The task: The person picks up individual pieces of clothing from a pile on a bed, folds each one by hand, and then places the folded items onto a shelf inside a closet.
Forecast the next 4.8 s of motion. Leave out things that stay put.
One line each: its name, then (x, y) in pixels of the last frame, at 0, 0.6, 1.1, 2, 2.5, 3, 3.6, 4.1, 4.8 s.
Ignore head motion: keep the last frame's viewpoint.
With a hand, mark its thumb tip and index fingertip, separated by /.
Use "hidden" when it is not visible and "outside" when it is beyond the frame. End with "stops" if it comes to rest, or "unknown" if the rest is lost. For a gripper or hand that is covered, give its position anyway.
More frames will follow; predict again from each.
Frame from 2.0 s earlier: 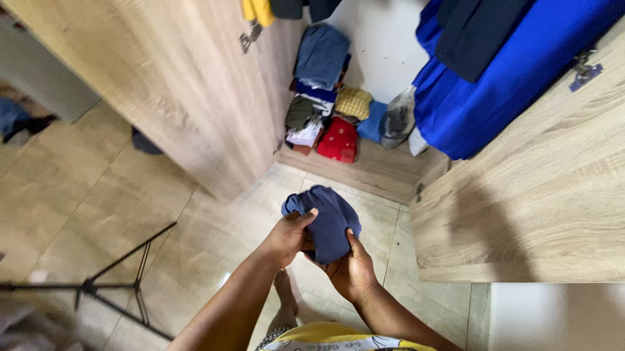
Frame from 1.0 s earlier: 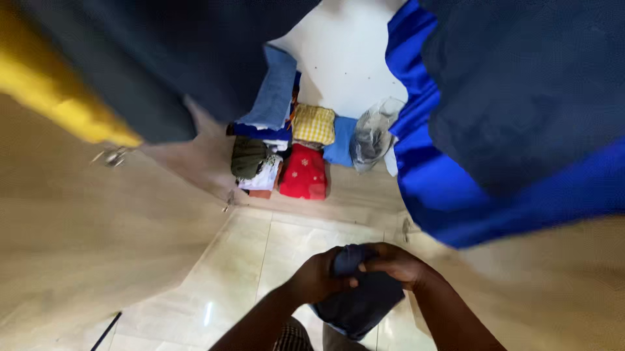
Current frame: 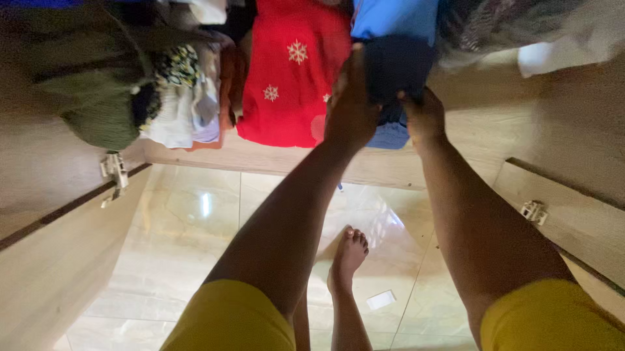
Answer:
folded slate-blue garment: (393, 88) (395, 98) (387, 115) (381, 91) (380, 76) (311, 116) (311, 116) hidden hidden
left hand: (382, 103)/(356, 52) (382, 145)/(386, 117) (347, 181)/(337, 178) (358, 131)/(354, 113) (356, 124)/(372, 94) (296, 218)/(276, 185) outside unknown
right hand: (397, 95)/(402, 78) (367, 133)/(379, 96) (410, 128)/(433, 119) (394, 82)/(421, 61) (374, 106)/(392, 74) (352, 179)/(336, 159) outside unknown

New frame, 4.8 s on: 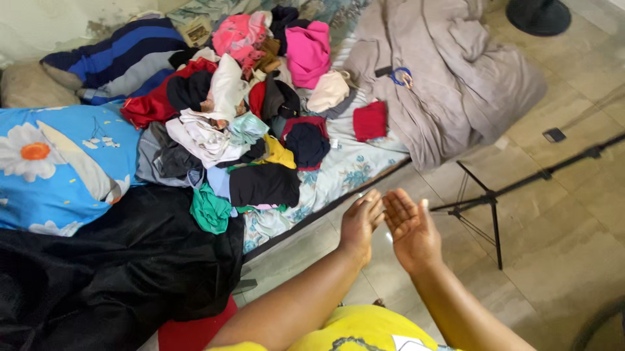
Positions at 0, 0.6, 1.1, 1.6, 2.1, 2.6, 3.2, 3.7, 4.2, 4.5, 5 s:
black garment with lilac lining: (264, 185) (292, 186) (290, 195) (332, 140) (337, 120) (333, 125) (311, 43) (292, 51) (370, 135) (347, 150) (355, 126)
left hand: (368, 199)/(375, 193) (294, 174)/(283, 173) (275, 194)/(259, 188) (313, 151)/(321, 140) (337, 119)/(336, 100) (311, 89)/(318, 84) outside outside (333, 133)/(350, 85) (358, 103)/(366, 96) (309, 97)/(330, 83)
right hand: (427, 201)/(396, 191) (369, 161)/(356, 158) (359, 173)/(352, 171) (359, 170)/(348, 176) (351, 140)/(353, 122) (350, 150)/(360, 130) (345, 190)/(365, 172) (380, 192)/(381, 183) (371, 115)/(364, 95) (401, 131)/(423, 114) (393, 113)/(382, 99)

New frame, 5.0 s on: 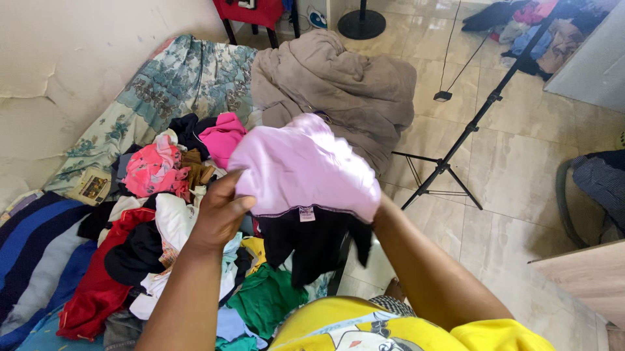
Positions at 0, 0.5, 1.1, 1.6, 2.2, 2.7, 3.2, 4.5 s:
black garment with lilac lining: (307, 200) (305, 171) (314, 163) (309, 192) (314, 220) (347, 180) (321, 222) (333, 243)
left hand: (252, 205)/(262, 179) (226, 167)/(214, 184) (295, 195)/(279, 167) (273, 178)/(256, 144) (233, 188)/(239, 171) (278, 166)/(283, 143) (312, 164)/(316, 139) (310, 224)/(310, 245)
right hand: (331, 169)/(310, 160) (433, 117)/(380, 92) (338, 141)/(332, 137) (346, 201)/(343, 187) (390, 171)/(385, 155) (463, 73)/(448, 77) (343, 127)/(327, 127) (348, 172)/(349, 160)

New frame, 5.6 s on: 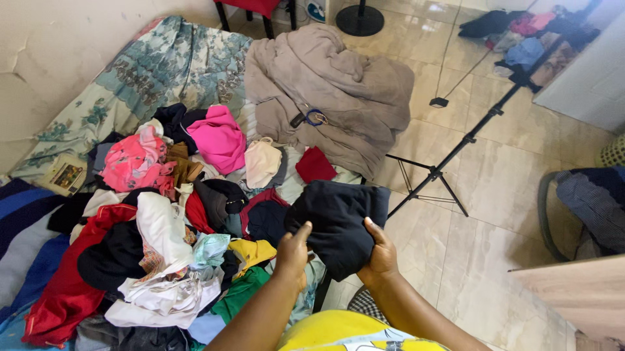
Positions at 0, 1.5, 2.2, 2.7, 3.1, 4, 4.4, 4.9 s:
black garment with lilac lining: (339, 224) (303, 174) (303, 165) (301, 183) stops
small folded red garment: (314, 165) (321, 139) (303, 161) (298, 167) stops
dark navy shorts: (267, 220) (267, 220) (267, 220) (279, 220) (281, 238) (288, 228) (314, 240) (371, 210)
left hand: (310, 219)/(313, 227) (306, 184)/(306, 171) (304, 194)/(303, 176) (286, 228)/(282, 220) (274, 230)/(276, 226) (254, 206)/(255, 200) (312, 211)/(310, 167) (346, 158)/(324, 146)
right hand: (369, 218)/(349, 215) (334, 153)/(329, 150) (314, 181)/(324, 168) (344, 189)/(348, 179) (297, 235)/(292, 216) (380, 189)/(385, 174) (379, 181)/(378, 164) (415, 136)/(426, 131)

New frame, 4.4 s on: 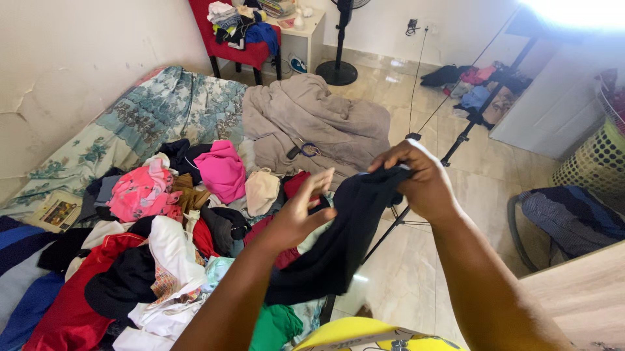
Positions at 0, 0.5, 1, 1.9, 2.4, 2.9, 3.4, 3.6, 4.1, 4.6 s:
dark navy shorts: (337, 234) (404, 206) (393, 195) (352, 201) (444, 221) (410, 212) (364, 204) (367, 203) (375, 223) (353, 236)
left hand: (331, 213)/(327, 176) (364, 162)/(345, 153) (368, 126)/(356, 115) (325, 124)/(303, 114) (449, 166)/(451, 133) (400, 120)/(386, 107) (337, 185)/(334, 153) (345, 254)/(350, 224) (347, 230)/(354, 227) (315, 218)/(330, 210)
right hand: (390, 186)/(390, 168) (425, 139)/(435, 132) (440, 126)/(426, 117) (451, 133)/(454, 124) (387, 106)/(387, 89) (390, 168)/(382, 158) (375, 165)/(370, 153) (360, 145)/(358, 142) (356, 154)/(355, 159) (367, 241)/(352, 238)

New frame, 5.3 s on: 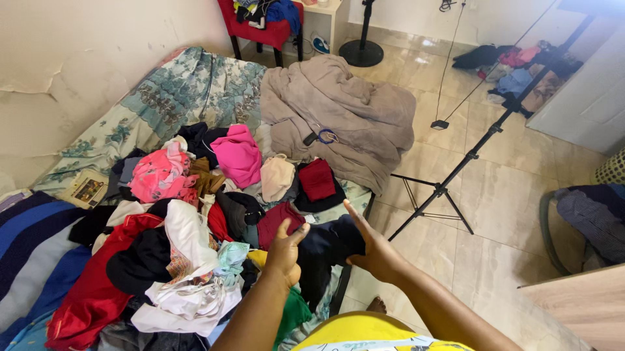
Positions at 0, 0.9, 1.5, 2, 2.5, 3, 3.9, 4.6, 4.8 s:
dark navy shorts: (327, 252) (338, 253) (379, 247) (372, 250) (354, 259) (330, 258) (276, 184) stops
left hand: (309, 225)/(291, 217) (325, 224)/(339, 233) (363, 220)/(402, 232) (346, 226)/(378, 249) (334, 231)/(333, 222) (307, 228)/(310, 229) (270, 187)/(256, 185) (233, 273)/(228, 270) (236, 267)/(232, 257)
right hand: (345, 262)/(349, 197) (371, 204)/(376, 190) (403, 240)/(367, 247) (409, 245)/(382, 245) (378, 246)/(352, 250) (361, 239)/(347, 236) (287, 182)/(289, 176) (319, 242)/(312, 240) (314, 257)/(307, 253)

